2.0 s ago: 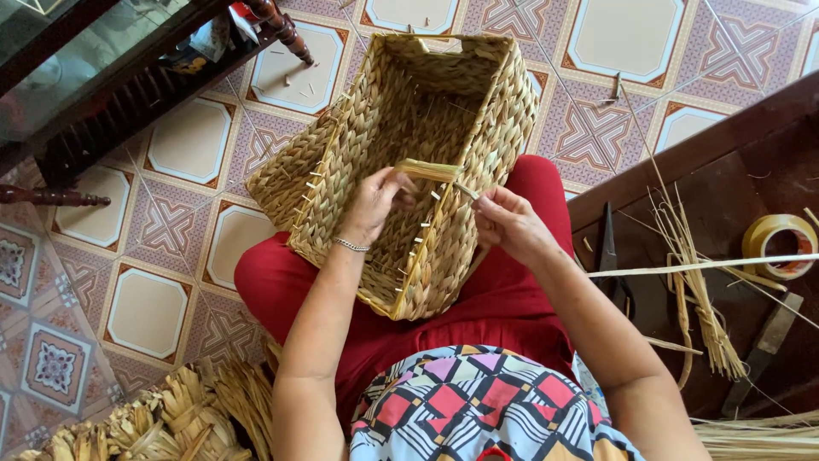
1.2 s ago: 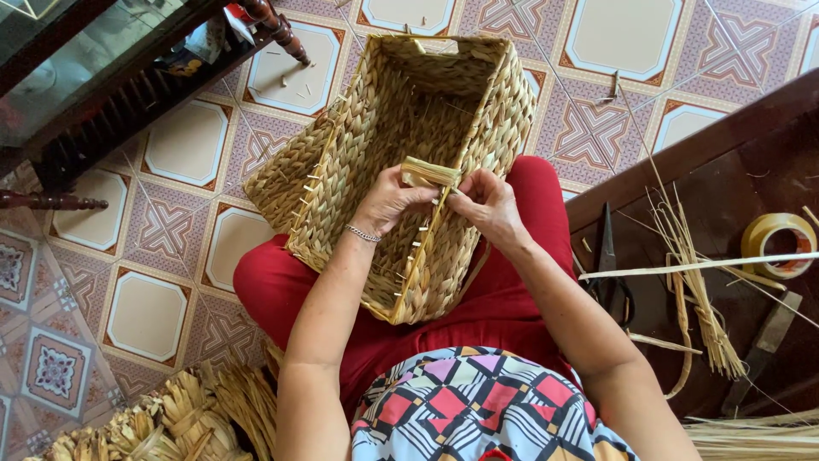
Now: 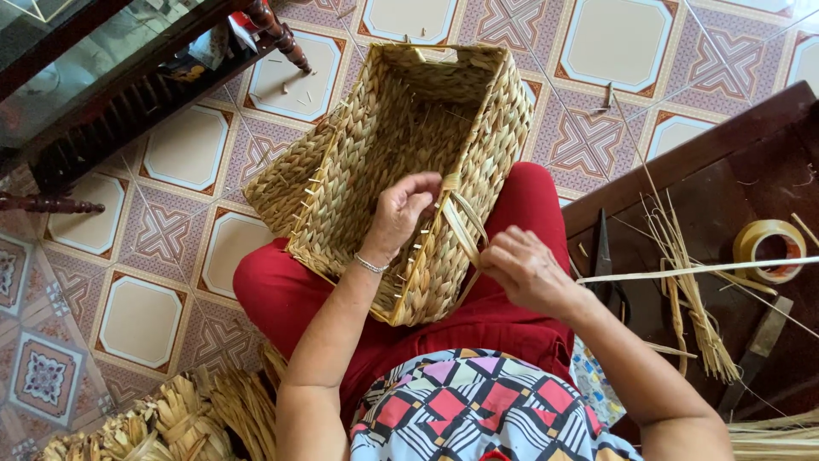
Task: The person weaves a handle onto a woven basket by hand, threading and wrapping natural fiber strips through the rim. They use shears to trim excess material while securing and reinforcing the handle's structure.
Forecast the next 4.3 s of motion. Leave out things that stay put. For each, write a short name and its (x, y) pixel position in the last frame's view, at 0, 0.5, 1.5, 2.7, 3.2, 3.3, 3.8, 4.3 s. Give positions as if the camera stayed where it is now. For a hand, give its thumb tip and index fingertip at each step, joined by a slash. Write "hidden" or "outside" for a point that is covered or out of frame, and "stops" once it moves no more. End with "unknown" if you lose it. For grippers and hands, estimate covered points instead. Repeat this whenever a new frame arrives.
short pale fiber strip: (462, 230) (465, 237) (457, 217) (449, 220) (466, 209) (476, 199) (453, 230) (394, 176)
long tan fiber strip: (476, 224) (476, 224) (473, 212) (462, 202) (444, 221) (442, 217) (464, 206) (456, 200)
left hand: (432, 197)/(438, 175) (452, 199)/(448, 190) (445, 195)/(443, 181) (460, 248)/(458, 251) (454, 248)/(447, 249) (449, 246)/(443, 246) (443, 206)/(436, 174) (412, 178)/(409, 164)
right hand: (483, 267)/(486, 262) (487, 281)/(475, 260) (460, 240)/(473, 259) (464, 245)/(466, 248) (490, 232)/(485, 233) (510, 221)/(505, 222) (464, 241)/(467, 247) (466, 217)/(469, 216)

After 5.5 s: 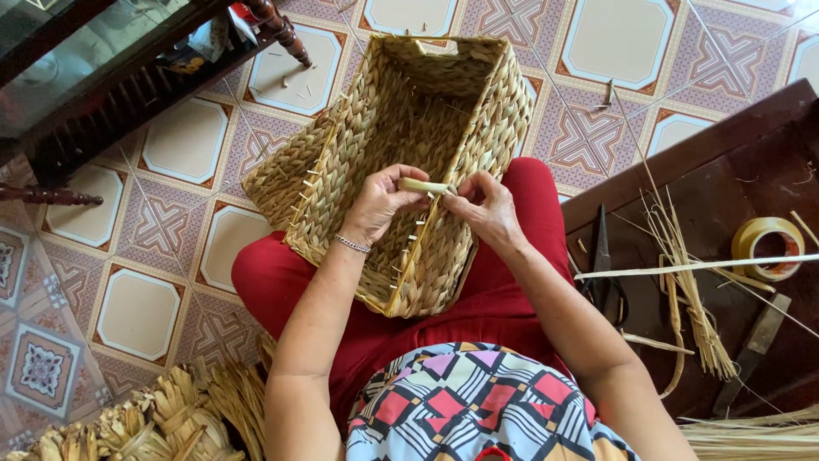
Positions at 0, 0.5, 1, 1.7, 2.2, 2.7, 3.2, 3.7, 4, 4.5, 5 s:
short pale fiber strip: (426, 187) (430, 186) (429, 186) (437, 179) (454, 227) (449, 217) (454, 221) (448, 205) (407, 191) (428, 197) (427, 195)
long tan fiber strip: hidden hidden hidden hidden (470, 220) (465, 211) (473, 221) (466, 212) (456, 203) hidden hidden
left hand: (418, 188)/(423, 175) (436, 193)/(430, 182) (431, 196)/(437, 175) (434, 188)/(440, 186) (439, 215)/(440, 192) (441, 214)/(435, 200) (440, 207)/(434, 181) (444, 205)/(438, 203) (414, 184)/(424, 195) (405, 206)/(408, 189) (418, 203)/(416, 187)
right hand: (449, 197)/(464, 196) (450, 201)/(466, 196) (450, 205)/(454, 196) (454, 206)/(455, 203) (484, 270)/(481, 266) (451, 240)/(457, 250) (460, 249)/(468, 254) (457, 230)/(460, 250) (452, 223)/(458, 222) (443, 213)/(451, 220) (443, 212)/(452, 215)

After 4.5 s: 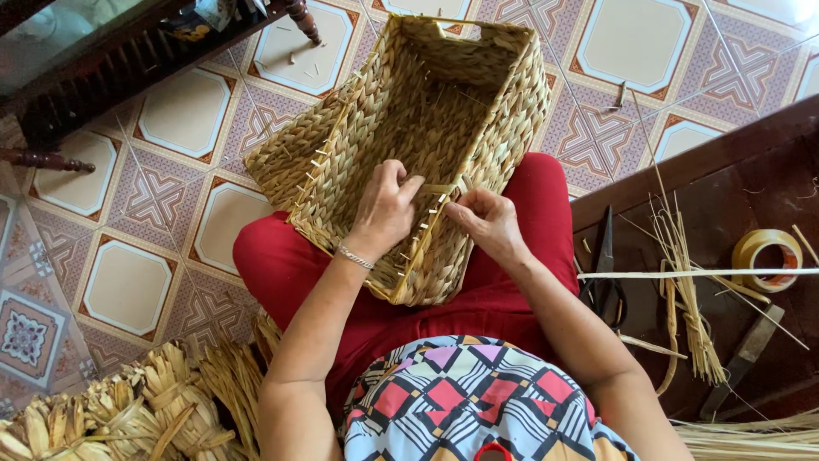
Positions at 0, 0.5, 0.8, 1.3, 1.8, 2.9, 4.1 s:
short pale fiber strip: (436, 190) (436, 187) (438, 188) (441, 187) (462, 222) (422, 196) (435, 193)
left hand: (413, 197)/(417, 180) (427, 194)/(425, 178) (439, 197)/(436, 181) (439, 197)/(438, 174) (453, 216)/(451, 194) (431, 192)/(436, 206) (426, 191)/(424, 182)
right hand: (451, 206)/(458, 213) (451, 206)/(460, 209) (448, 210)/(453, 204) (457, 212)/(458, 211) (480, 252)/(481, 246) (459, 219)/(461, 234) (452, 206)/(462, 209)

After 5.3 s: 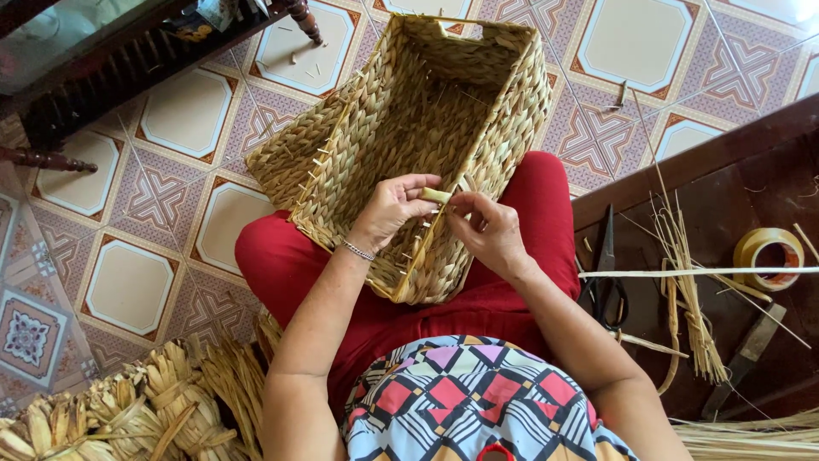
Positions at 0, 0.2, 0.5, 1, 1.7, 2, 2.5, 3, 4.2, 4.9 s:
short pale fiber strip: (436, 195) (436, 196) (452, 206) (463, 222) (439, 206) (439, 204) (437, 202) (439, 203) (455, 224) (446, 213)
left hand: (433, 206)/(439, 180) (435, 204)/(436, 183) (441, 206)/(446, 195) (446, 217)/(443, 202) (423, 202)/(425, 191) (423, 215)/(431, 205) (420, 201)/(425, 193) (430, 213)/(430, 194) (446, 217)/(442, 216) (435, 208)/(438, 214)
right hand: (455, 214)/(457, 203) (451, 213)/(455, 206) (465, 226)/(465, 225) (489, 246)/(488, 247) (461, 219)/(461, 216) (451, 219)/(457, 217) (445, 219)/(456, 221) (446, 220)/(453, 216) (471, 237)/(474, 237) (454, 217)/(458, 197)

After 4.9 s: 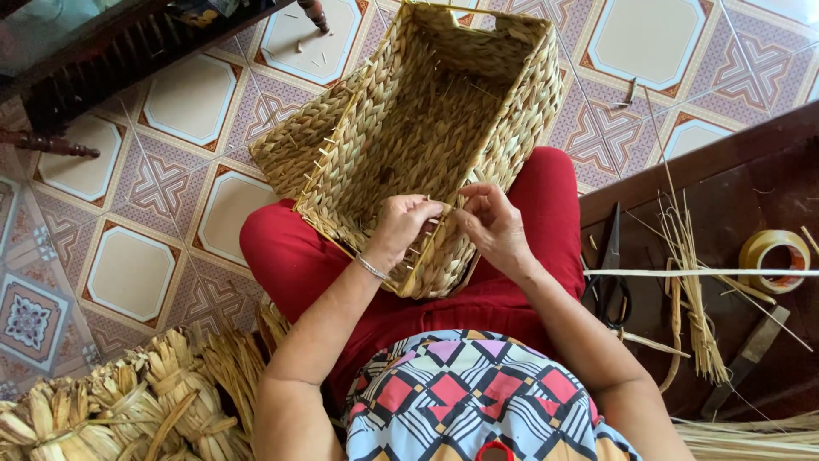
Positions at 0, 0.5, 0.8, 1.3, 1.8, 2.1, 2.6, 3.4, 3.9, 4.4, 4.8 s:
short pale fiber strip: (450, 207) (446, 209) (445, 209) (445, 207) (445, 211) (452, 206) (450, 206) (452, 215) (475, 191) (480, 189) (511, 181)
long tan fiber strip: (485, 199) (485, 199) (485, 199) (485, 199) (485, 199) (485, 199) (485, 199) (485, 199) (485, 199) (488, 207) (533, 176)
left hand: (439, 203)/(442, 208) (435, 204)/(436, 202) (429, 210)/(435, 208) (437, 211)/(442, 206) (435, 215)/(440, 209) (445, 206)/(439, 213) (442, 212)/(440, 206) (438, 228)/(438, 228) (444, 207)/(431, 217) (442, 203)/(432, 204) (436, 187)/(427, 194)
right hand: (458, 212)/(463, 192) (451, 218)/(464, 205) (452, 218)/(465, 208) (453, 217)/(464, 212) (455, 220)/(460, 211) (450, 223)/(454, 215) (450, 217)/(454, 217) (458, 223)/(457, 226) (469, 232)/(478, 231) (478, 224)/(485, 220) (575, 199)/(571, 193)

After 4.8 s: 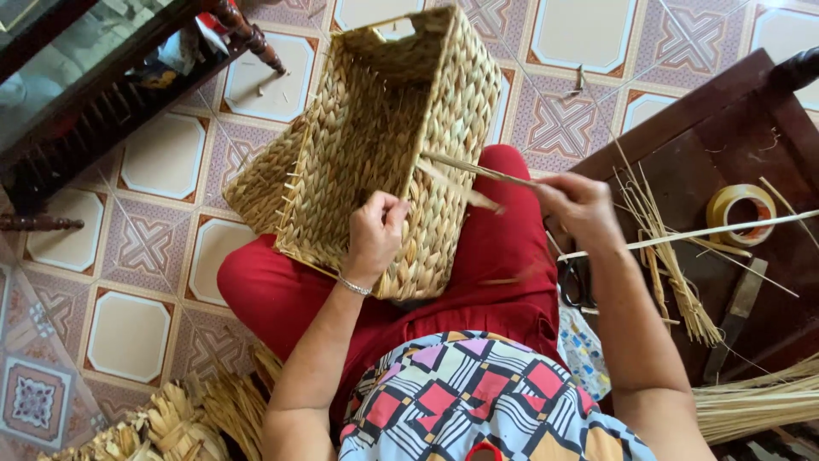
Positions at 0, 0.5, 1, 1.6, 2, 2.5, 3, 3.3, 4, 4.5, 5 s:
black shears: (572, 271) (572, 271) (589, 245) (585, 254) (594, 260) (594, 310) (482, 231) (452, 216) (446, 212) (586, 224) (584, 234)
short pale fiber strip: (461, 190) (461, 190) (461, 190) (461, 190) (461, 190) (473, 191) (481, 116) (489, 118) (488, 87) (381, 105) (342, 161)
long tan fiber strip: (493, 174) (522, 161) (529, 178) (529, 178) (529, 178) (528, 197) (493, 104) (506, 105) (501, 73) (442, 30) (411, 52)
left hand: (404, 199)/(398, 207) (409, 203)/(401, 214) (410, 201)/(400, 209) (401, 184)/(397, 193) (411, 185)/(397, 193) (431, 169)/(462, 137) (445, 140)/(445, 137) (458, 145)/(457, 139) (474, 124)/(479, 119) (385, 123)/(384, 118) (351, 150)/(358, 140)
right hand: (541, 190)/(537, 184) (589, 166)/(600, 163) (558, 258)/(572, 254) (570, 283)/(584, 271) (588, 295)/(611, 278) (578, 325)/(585, 287) (467, 268)/(489, 226) (435, 250)/(463, 215) (434, 236)/(456, 204) (566, 243)/(596, 224) (577, 259)/(598, 234)

